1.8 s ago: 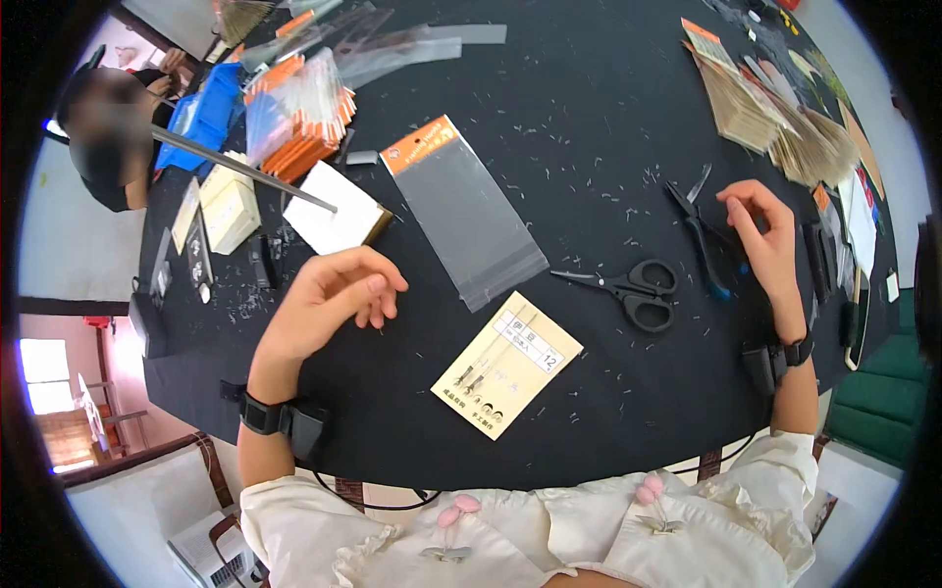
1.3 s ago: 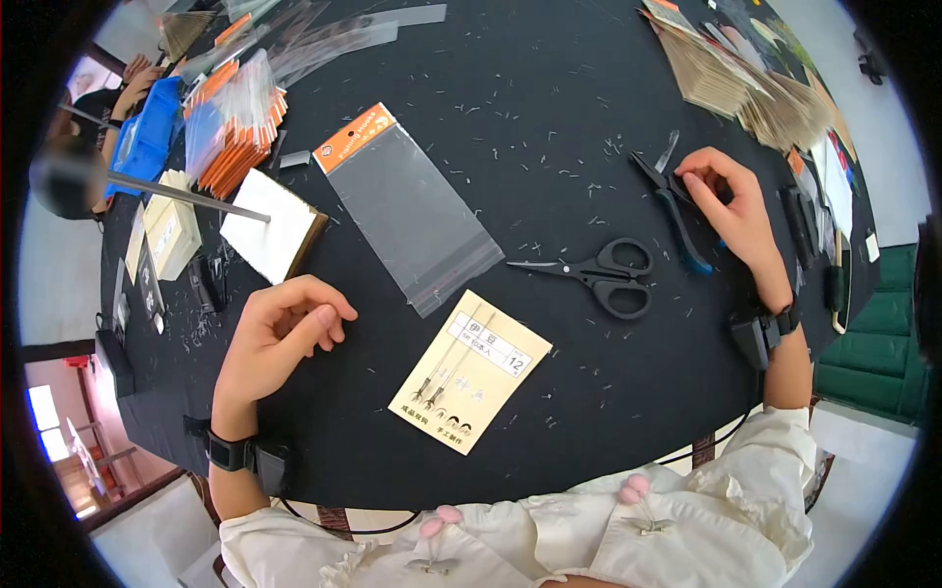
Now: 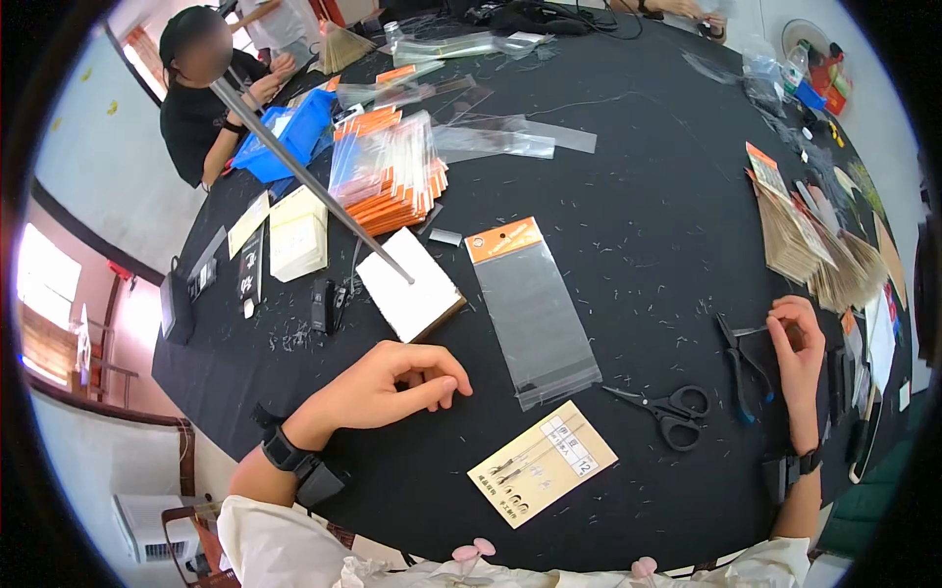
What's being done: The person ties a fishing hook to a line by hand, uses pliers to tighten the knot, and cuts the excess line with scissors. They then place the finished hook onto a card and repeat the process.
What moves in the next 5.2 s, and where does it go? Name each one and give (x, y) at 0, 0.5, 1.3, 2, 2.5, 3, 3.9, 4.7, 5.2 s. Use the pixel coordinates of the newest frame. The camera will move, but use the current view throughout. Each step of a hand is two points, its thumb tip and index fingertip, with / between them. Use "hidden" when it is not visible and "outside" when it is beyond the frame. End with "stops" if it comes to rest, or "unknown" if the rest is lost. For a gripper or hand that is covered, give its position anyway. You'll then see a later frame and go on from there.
small clear plastic strip: (751, 331) (760, 311) (749, 320) (764, 310) (760, 324) (769, 308) (759, 314) (737, 333) (737, 333)
right hand: (774, 320)/(777, 317) (779, 319)/(779, 319) (768, 328)/(768, 325) (775, 322)/(776, 308) (770, 330)/(770, 321) (770, 328)/(771, 322) (772, 324)/(769, 314) (762, 302)/(758, 292) (741, 213)/(737, 196)

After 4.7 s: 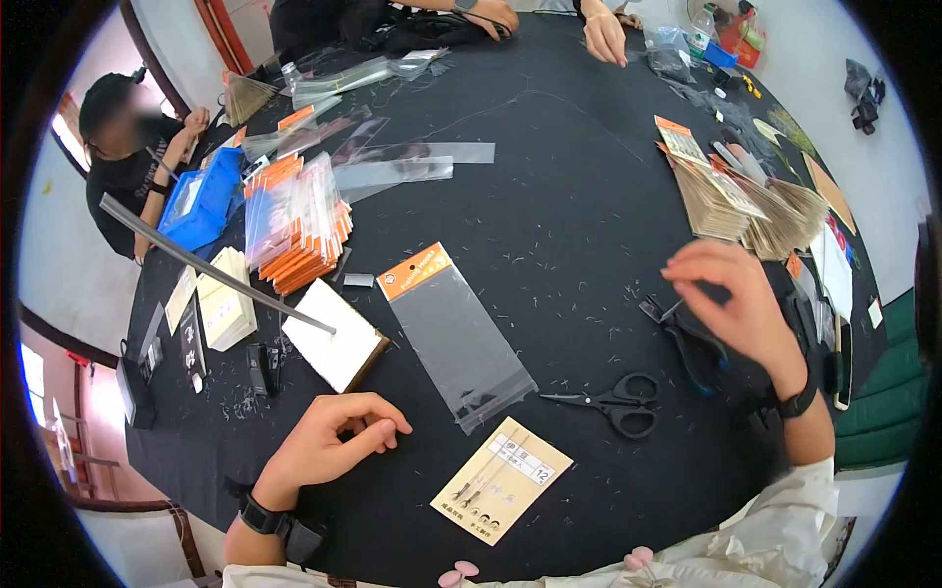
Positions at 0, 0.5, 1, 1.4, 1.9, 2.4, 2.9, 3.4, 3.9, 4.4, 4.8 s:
thin fishing line with hook: (530, 91) (530, 91) (530, 91) (531, 92) (541, 93) (640, 176) (642, 419) (580, 359) (571, 489) (559, 493) (568, 488)
left hand: (390, 426)/(402, 431) (391, 426)/(401, 431) (392, 424)/(400, 431) (391, 429)/(403, 433) (391, 427)/(402, 431) (392, 433)/(406, 437) (619, 400)/(636, 420) (560, 259)/(571, 252) (495, 518)/(519, 499) (548, 528)/(553, 524) (541, 525)/(552, 524)
right hand: (688, 277)/(682, 269) (656, 189)/(649, 173) (741, 81)/(727, 77) (638, 153)/(640, 145) (636, 128)/(645, 129) (723, 157)/(707, 170) (733, 482)/(711, 489) (668, 562)/(655, 557) (624, 587)/(616, 575) (581, 508)/(559, 494) (559, 518)/(549, 506)

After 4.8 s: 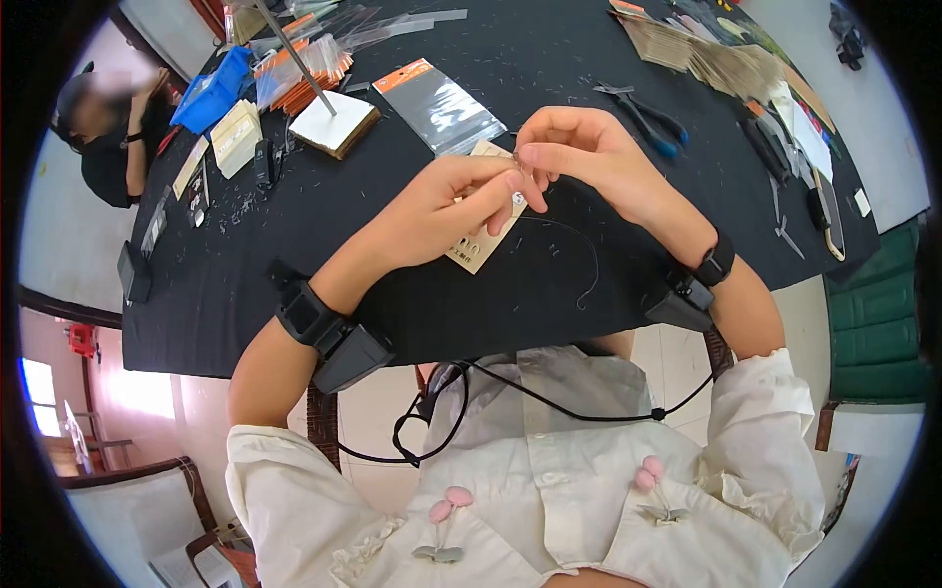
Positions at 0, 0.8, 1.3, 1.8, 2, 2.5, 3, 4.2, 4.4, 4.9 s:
blue-handled black pliers: (642, 115) (642, 115) (642, 115) (642, 115) (642, 115) (642, 115) (638, 100) (636, 54) (601, 80) (550, 133)
left hand: (515, 173)/(533, 209) (511, 162)/(517, 165) (507, 159)/(513, 160) (508, 158)/(513, 155) (507, 155)/(513, 153) (507, 147)/(513, 151) (485, 131)/(492, 133) (476, 126)/(485, 127) (474, 122)/(483, 126) (460, 117)/(469, 120)
right hand: (529, 154)/(521, 161) (533, 148)/(524, 145) (524, 155)/(519, 147) (524, 155)/(518, 147) (526, 154)/(520, 144) (532, 143)/(523, 137) (632, 100)/(632, 91) (660, 46)/(641, 61) (619, 69)/(611, 94) (557, 166)/(568, 145)

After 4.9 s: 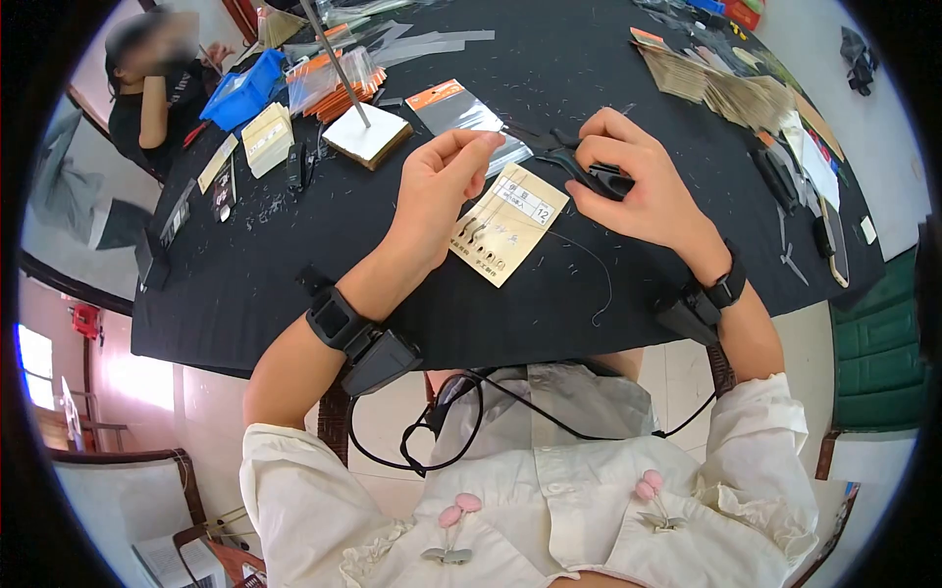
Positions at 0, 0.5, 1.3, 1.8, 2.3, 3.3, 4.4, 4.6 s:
blue-handled black pliers: (574, 159) (568, 154) (564, 165) (554, 170) (551, 181) (630, 129) (616, 123) (616, 123)
black scissors: (567, 165) (567, 165) (567, 165) (567, 165) (567, 165) (567, 165) (596, 166) (568, 165)
right hand: (580, 190)/(591, 171) (580, 178)/(591, 170) (571, 185)/(589, 184) (557, 178)/(574, 210) (559, 173)/(571, 210) (632, 139)/(642, 135) (589, 186)/(611, 168) (585, 197)/(606, 172)

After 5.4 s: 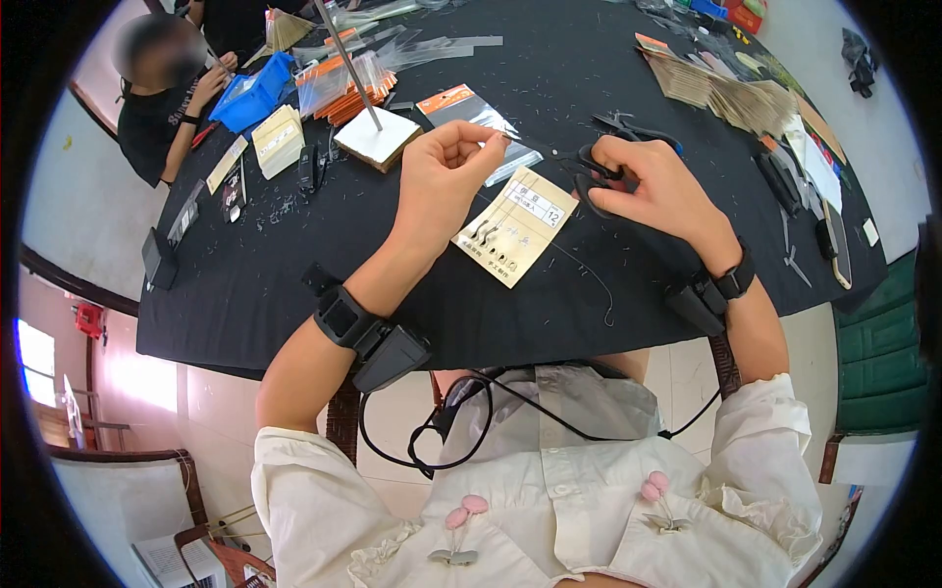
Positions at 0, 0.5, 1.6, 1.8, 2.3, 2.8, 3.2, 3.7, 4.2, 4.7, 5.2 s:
black scissors: (580, 165) (581, 166) (599, 151) (577, 139) stops
thin fishing line with hook: (562, 250) (564, 250) (567, 250) (571, 247) (581, 238) (581, 235) (580, 237) (590, 246) (586, 258) (572, 168) (564, 173)
left hand: (499, 143)/(503, 143) (503, 147)/(505, 148) (510, 143)/(515, 141) (526, 165)/(529, 161) (550, 193)/(546, 192) (543, 182)/(551, 180) (539, 179)/(548, 174) (535, 185)/(549, 181) (531, 182)/(545, 180) (551, 176)/(569, 177) (549, 177)/(558, 183)
right hand: (592, 194)/(610, 171) (595, 191)/(611, 170) (620, 150)/(626, 147) (604, 152)/(598, 146) (572, 190)/(564, 182) (574, 180)/(563, 173) (589, 160)/(579, 161) (645, 265)/(648, 250) (640, 363)/(639, 348) (591, 147)/(569, 151) (586, 166)/(569, 162)

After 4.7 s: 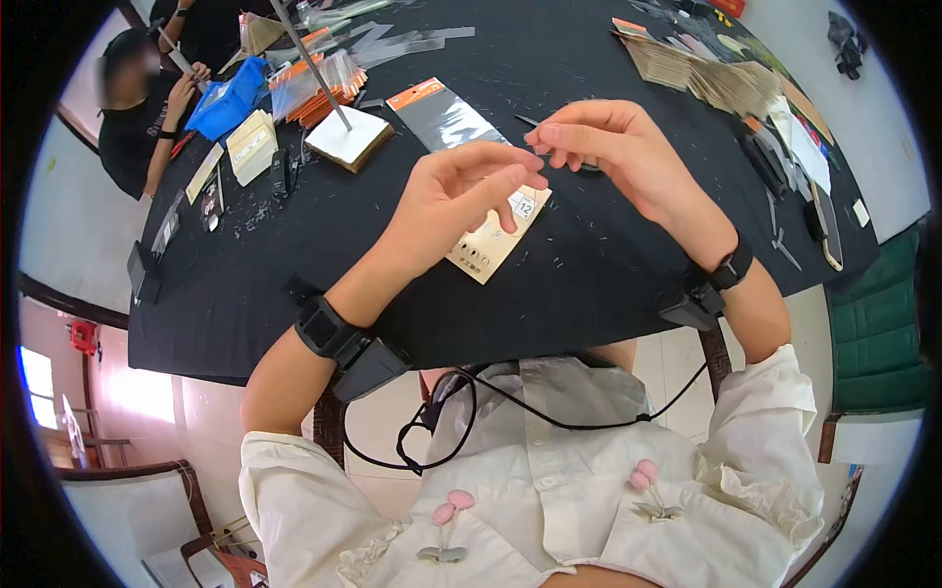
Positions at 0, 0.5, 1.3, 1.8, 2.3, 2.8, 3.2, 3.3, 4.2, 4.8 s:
thin fishing line with hook: (537, 159) (529, 164) (527, 176) (530, 173) (529, 172) (528, 158) (539, 162) (535, 164) (582, 158) (617, 201)
left hand: (515, 168)/(535, 168) (513, 169)/(524, 175) (517, 177)/(521, 179) (516, 176)/(521, 177) (520, 181)/(519, 177) (511, 168)/(514, 166) (525, 172)/(534, 165) (539, 224)/(551, 215) (547, 237)/(559, 243) (560, 291)/(557, 324)
right hand: (555, 136)/(534, 141) (551, 156)/(534, 153) (541, 175)/(532, 170) (541, 176)/(534, 172) (542, 172)/(534, 168) (556, 151)/(546, 145) (554, 162)/(545, 154) (557, 161)/(548, 151) (644, 131)/(643, 126) (694, 139)/(689, 126)

